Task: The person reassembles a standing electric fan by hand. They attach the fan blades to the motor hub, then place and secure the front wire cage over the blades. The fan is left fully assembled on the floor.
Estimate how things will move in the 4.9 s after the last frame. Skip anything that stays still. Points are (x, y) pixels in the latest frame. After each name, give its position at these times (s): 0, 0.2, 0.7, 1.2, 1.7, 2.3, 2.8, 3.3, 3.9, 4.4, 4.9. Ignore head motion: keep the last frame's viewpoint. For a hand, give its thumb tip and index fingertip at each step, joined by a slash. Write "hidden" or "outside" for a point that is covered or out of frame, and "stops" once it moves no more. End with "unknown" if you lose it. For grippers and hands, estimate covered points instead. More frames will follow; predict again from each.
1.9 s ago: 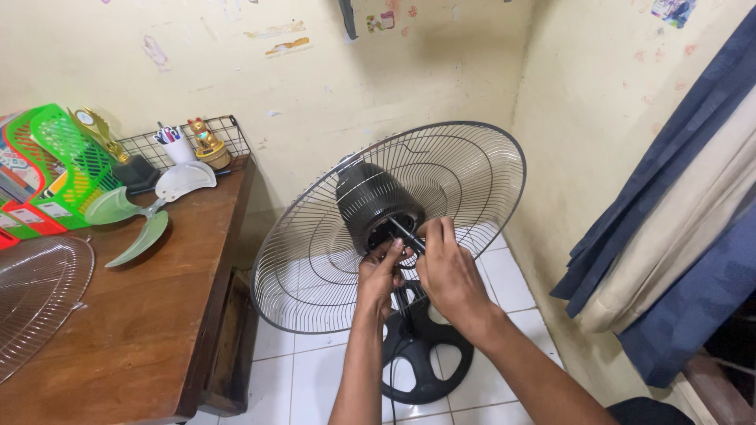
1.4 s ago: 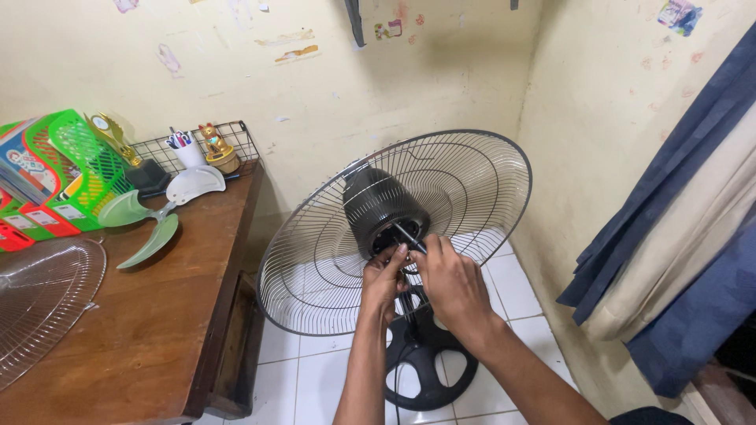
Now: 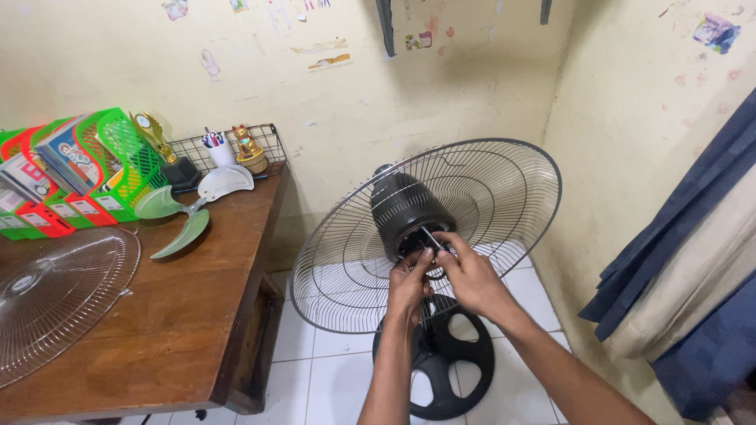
right hand: (439, 248)/(435, 231) (450, 264)/(446, 238) (434, 250)/(433, 226) (450, 271)/(440, 234) (445, 260)/(450, 235) (439, 251)/(437, 229) (442, 262)/(439, 230) (438, 252)/(434, 229) (438, 259)/(434, 229) (439, 261)/(433, 226) (431, 253)/(432, 229)

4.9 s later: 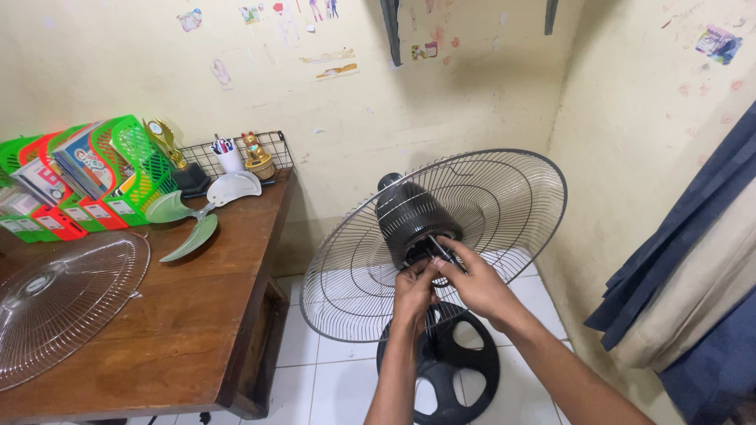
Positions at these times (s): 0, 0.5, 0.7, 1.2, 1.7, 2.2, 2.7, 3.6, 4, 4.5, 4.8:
right hand: (435, 259)/(436, 236) (448, 268)/(442, 239) (448, 265)/(445, 239) (443, 261)/(439, 235) (447, 267)/(442, 241) (441, 260)/(439, 237) (452, 267)/(448, 239) (446, 269)/(447, 242) (442, 273)/(451, 239) (445, 291)/(440, 245) (437, 270)/(435, 237)

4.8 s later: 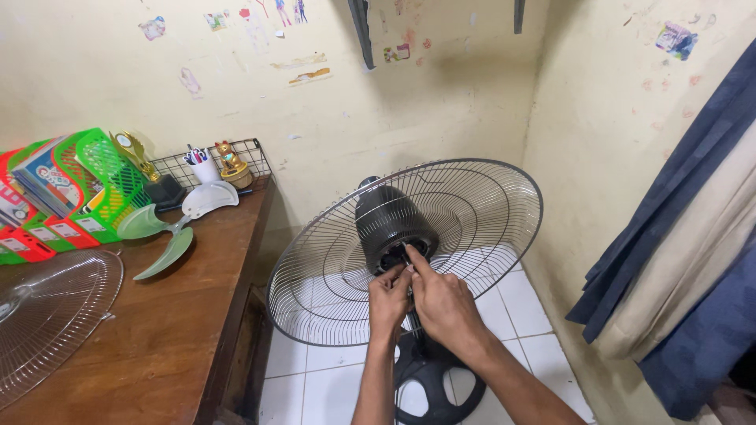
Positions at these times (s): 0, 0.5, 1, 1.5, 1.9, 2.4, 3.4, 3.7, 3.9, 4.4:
black-handled screwdriver: (410, 260) (418, 265) (409, 260) (417, 263) (412, 261) (418, 264) (420, 265) (420, 266) (430, 274) (428, 296)
left hand: (410, 267)/(418, 268) (411, 268)/(417, 266) (408, 266)/(415, 263) (410, 267)/(417, 264) (409, 266)/(416, 267) (411, 269)/(417, 265) (410, 267)/(417, 267) (410, 266)/(416, 265) (409, 263)/(414, 265) (401, 268)/(401, 253)
right hand: (413, 276)/(411, 243) (414, 264)/(411, 240) (413, 272)/(412, 243) (410, 266)/(410, 240) (419, 283)/(417, 249) (416, 268)/(414, 244) (416, 269)/(414, 244) (429, 275)/(422, 254) (440, 288)/(434, 262) (429, 303)/(427, 282)

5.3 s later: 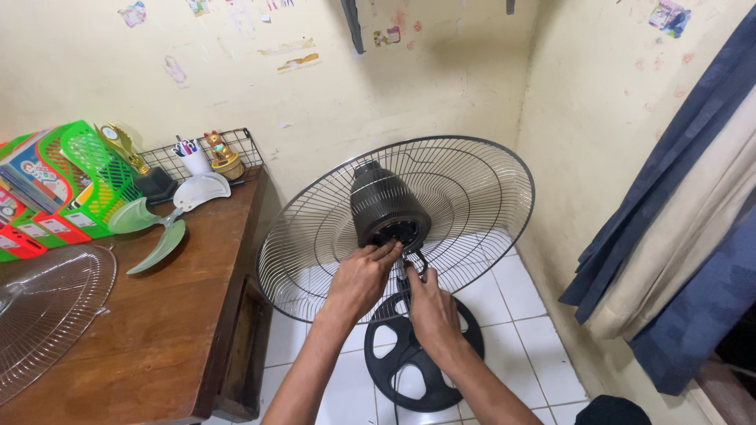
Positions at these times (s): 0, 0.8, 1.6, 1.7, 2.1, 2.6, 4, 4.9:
black-handled screwdriver: (419, 268) (416, 267) (427, 257) (427, 257) (428, 257) (427, 255) (411, 246) (408, 247)
left hand: (383, 267)/(396, 243) (405, 267)/(401, 248) (405, 245)/(410, 245) (404, 245)/(410, 246) (404, 246)/(409, 246) (405, 246)/(409, 246) (405, 247)/(413, 250) (404, 254)/(412, 252)
right hand: (420, 293)/(415, 268) (412, 271)/(410, 256) (417, 272)/(426, 246) (416, 272)/(423, 245) (420, 269)/(426, 241) (425, 267)/(426, 237) (411, 254)/(410, 226) (410, 260)/(409, 237)

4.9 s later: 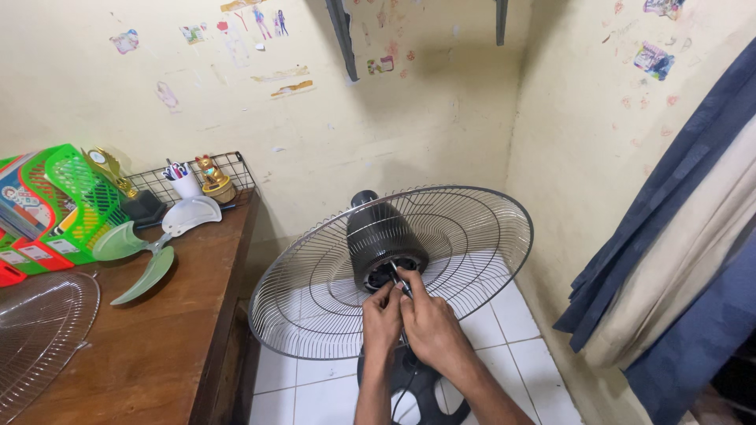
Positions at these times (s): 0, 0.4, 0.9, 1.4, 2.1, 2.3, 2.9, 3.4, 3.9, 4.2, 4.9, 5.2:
black-handled screwdriver: (403, 283) (403, 283) (400, 282) (403, 282) (399, 279) (399, 278) (399, 277) (429, 297) (415, 305) (409, 307) stops
left hand: (398, 287)/(406, 284) (397, 284)/(406, 281) (399, 286)/(408, 288) (397, 285)/(408, 283) (399, 286)/(408, 283) (398, 286)/(408, 282) (398, 285)/(408, 285) (399, 280)/(405, 281) (390, 276)/(389, 287) (378, 281)/(383, 272) (385, 294)/(393, 279) (386, 294)/(393, 279)
right hand: (405, 297)/(404, 272) (407, 297)/(404, 275) (404, 295)/(402, 271) (398, 287)/(397, 269) (406, 286)/(398, 274) (405, 286)/(397, 272) (406, 283)/(398, 273) (429, 306)/(426, 291) (415, 315)/(416, 301) (408, 316)/(409, 302) stops

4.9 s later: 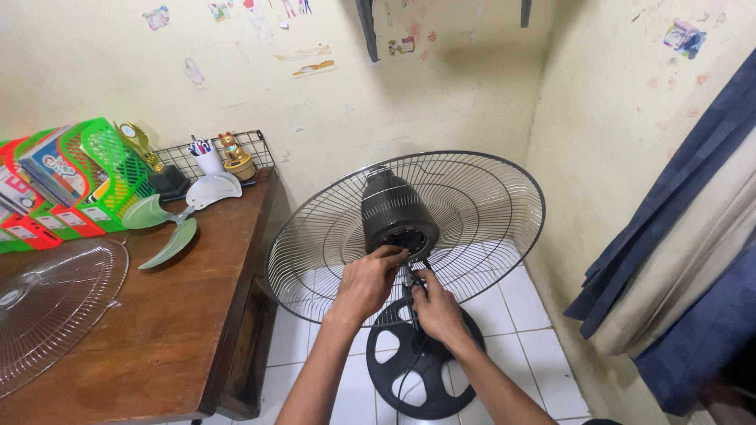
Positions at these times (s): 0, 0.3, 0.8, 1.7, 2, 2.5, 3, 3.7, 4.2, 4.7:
black-handled screwdriver: (417, 280) (418, 280) (417, 281) (416, 277) (417, 277) (417, 277) (428, 270) (418, 254) stops
left hand: (397, 267)/(405, 253) (397, 267)/(405, 253) (409, 258)/(403, 255) (412, 260)/(401, 260) (412, 258)/(405, 257) (410, 261)/(409, 265) (409, 261)/(413, 264) (414, 260)/(420, 266) stops
right hand: (415, 287)/(418, 275) (417, 288)/(420, 275) (417, 292)/(418, 277) (419, 290)/(421, 274) (417, 290)/(420, 275) (419, 289)/(411, 277) (433, 283)/(435, 270) (419, 264)/(421, 246) (421, 269)/(422, 243) (428, 279)/(419, 237)

